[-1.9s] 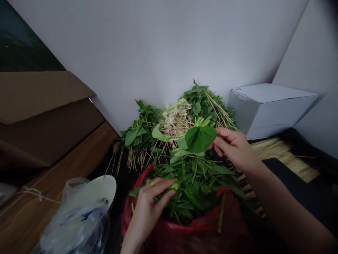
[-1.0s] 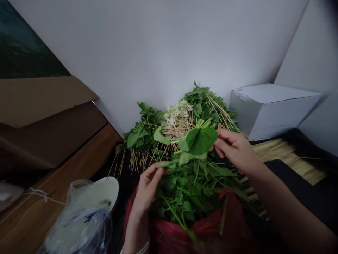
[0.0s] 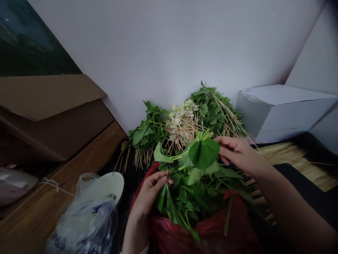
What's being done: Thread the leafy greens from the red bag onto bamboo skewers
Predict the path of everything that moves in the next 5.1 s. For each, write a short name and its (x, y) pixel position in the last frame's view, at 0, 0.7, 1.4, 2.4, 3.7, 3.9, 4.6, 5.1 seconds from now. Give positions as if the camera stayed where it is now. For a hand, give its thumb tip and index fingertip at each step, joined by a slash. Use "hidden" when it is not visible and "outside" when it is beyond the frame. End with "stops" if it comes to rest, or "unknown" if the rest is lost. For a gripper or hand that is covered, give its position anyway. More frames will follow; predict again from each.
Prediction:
bamboo skewer loaded with greens: (201, 152) (186, 186) (184, 188) (182, 191) (178, 193) (177, 194) (167, 176) (170, 134)
short-stemmed green leaf: (166, 198) (161, 190) (163, 191) (166, 193) hidden hidden hidden hidden
left hand: (169, 177)/(171, 173) (165, 178)/(163, 174) (165, 177)/(164, 172) (169, 181)/(167, 177) (177, 190)/(177, 177) (179, 189)/(181, 185) (168, 185)/(164, 165) (171, 195)/(171, 172)
right hand: (212, 149)/(208, 151) (203, 179)/(198, 183) (201, 181)/(194, 186) (199, 182)/(193, 186) (194, 182)/(185, 187) (191, 186)/(189, 193) (200, 158)/(195, 161) (202, 134)/(198, 134)

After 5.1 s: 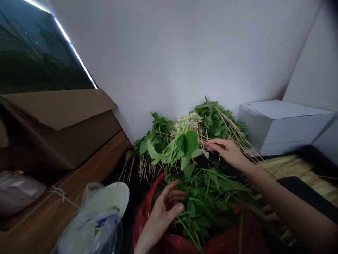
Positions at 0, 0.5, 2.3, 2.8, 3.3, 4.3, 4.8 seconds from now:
bamboo skewer loaded with greens: (183, 145) (166, 115) (165, 124) (165, 124) (165, 124) hidden hidden
bamboo skewer: hidden hidden hidden (231, 162) (222, 163) (192, 181) (193, 183)
long stem with large leaf: (190, 234) (190, 234) (190, 234) (190, 234) (203, 252) (171, 200) (172, 191)
left hand: (182, 206)/(179, 182) (186, 210)/(188, 196) unknown
right hand: (209, 145)/(205, 145) (184, 121)/(185, 120) (240, 169)/(241, 169) (224, 165)/(217, 165) (214, 163)/(209, 166) (213, 184)/(195, 181) (214, 185)/(196, 181)

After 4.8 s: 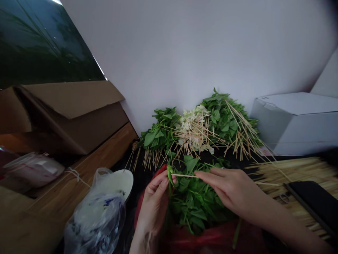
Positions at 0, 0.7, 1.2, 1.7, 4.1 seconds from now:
bamboo skewer: (191, 176) (195, 184) (238, 137) (234, 139) (193, 182)
long stem with large leaf: (171, 182) (188, 186) (218, 173) (216, 176) (187, 217)
left hand: (168, 178)/(170, 170) (184, 185)/(183, 181) (167, 186)/(169, 184) (168, 191)/(169, 190) (171, 182)/(171, 180)
right hand: (212, 180)/(194, 175) (203, 185)/(194, 189) (240, 140)/(230, 139) (235, 142)/(225, 141) (204, 185)/(193, 189)

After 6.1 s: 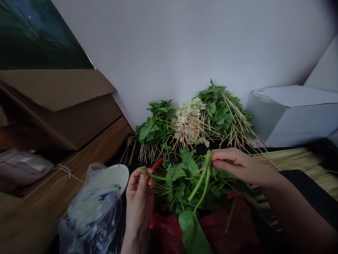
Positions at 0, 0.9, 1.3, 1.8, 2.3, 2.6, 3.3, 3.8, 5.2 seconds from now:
bamboo skewer: (209, 164) (189, 176) (189, 176) (188, 175) (188, 174) (232, 154) (230, 152) (234, 147) (232, 147)
long stem with large leaf: (196, 207) (185, 212) (183, 212) (182, 209) (181, 208) (224, 212) (215, 206) (216, 202) (217, 204)
short green stem: (198, 183) (181, 185) (181, 185) (179, 184) (181, 173) hidden hidden hidden hidden
curved leafy green stem: (157, 177) (169, 197) (168, 196) (165, 188) (177, 176) (219, 195) (213, 185) (215, 180) (216, 180)
thin-stemmed broad green leaf: hidden hidden hidden hidden hidden hidden (192, 166) (182, 144) (181, 191)
left hand: (146, 174)/(143, 170) (159, 171)/(157, 165) (161, 172)/(159, 166) (162, 172)/(161, 167) (178, 183)/(179, 177) (176, 172)/(179, 169) (186, 168)/(187, 167) (173, 156)/(174, 154) (172, 169)/(167, 169)
right hand: (211, 163)/(208, 172) (197, 177)/(193, 185) (196, 177)/(192, 185) (196, 177)/(193, 186) (196, 176)/(191, 183) (231, 160)/(224, 169) (228, 157)/(221, 164) (231, 153)/(224, 157) (229, 153)/(223, 158)

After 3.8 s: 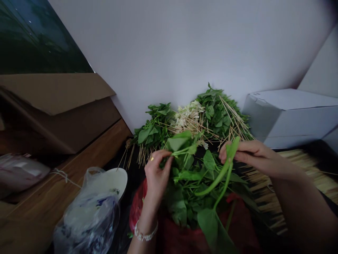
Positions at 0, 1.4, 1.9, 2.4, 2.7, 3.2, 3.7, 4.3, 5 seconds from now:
bamboo skewer: (232, 150) (230, 150) (194, 169) (193, 170) (193, 170) (193, 170) (192, 172) (190, 172) (239, 158)
long stem with large leaf: (216, 205) (217, 207) (188, 211) (187, 212) (188, 213) (187, 213) (187, 215) (185, 215) (248, 215)
short green stem: hidden hidden (187, 179) (186, 180) (186, 180) (186, 181) (185, 182) (182, 184) hidden
curved leafy green stem: (214, 183) (215, 183) (183, 179) (182, 181) (182, 181) (182, 182) (181, 183) (180, 176) hidden
thin-stemmed broad green leaf: (181, 147) (180, 195) (172, 195) (171, 198) (171, 198) (171, 198) (170, 198) (172, 190) hidden
left hand: (172, 159)/(173, 157) (171, 172)/(166, 172) (166, 171)/(168, 166) (167, 173)/(166, 168) (168, 174)/(166, 168) (168, 174)/(166, 169) (170, 174)/(167, 170) (180, 187)/(177, 169) (175, 172)/(179, 169)
right hand: (229, 155)/(223, 160) (227, 156)/(221, 161) (201, 170)/(197, 177) (199, 172)/(199, 181) (199, 172)/(202, 183) (200, 172)/(200, 183) (199, 173)/(198, 181) (197, 173)/(191, 178) (235, 160)/(231, 170)

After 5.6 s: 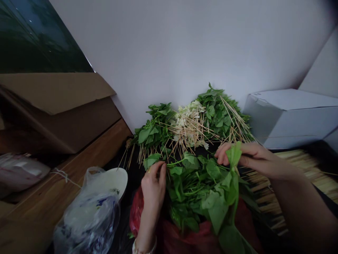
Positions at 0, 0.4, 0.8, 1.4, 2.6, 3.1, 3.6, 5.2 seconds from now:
bamboo skewer: (235, 155) (234, 154) (231, 156) (210, 165) (194, 170) (193, 171) (198, 163) (191, 152)
long stem with large leaf: (234, 213) (235, 214) (233, 215) (212, 214) (190, 211) (189, 211) (192, 201) (179, 194)
branched leafy green sprig: (172, 165) (176, 190) (179, 189) (175, 189) (174, 187) (176, 187) (180, 184) (167, 173)
left hand: (165, 167)/(167, 165) (171, 171)/(165, 166) (175, 175)/(172, 167) (170, 172)/(170, 167) (167, 171)/(166, 167) (170, 172)/(168, 170) (172, 174)/(177, 167) (167, 179)/(177, 177)
right hand: (233, 159)/(226, 167) (231, 158)/(225, 167) (229, 161)/(223, 168) (214, 166)/(211, 174) (201, 171)/(194, 176) (201, 174)/(193, 178) (207, 163)/(199, 167) (211, 151)/(202, 152)

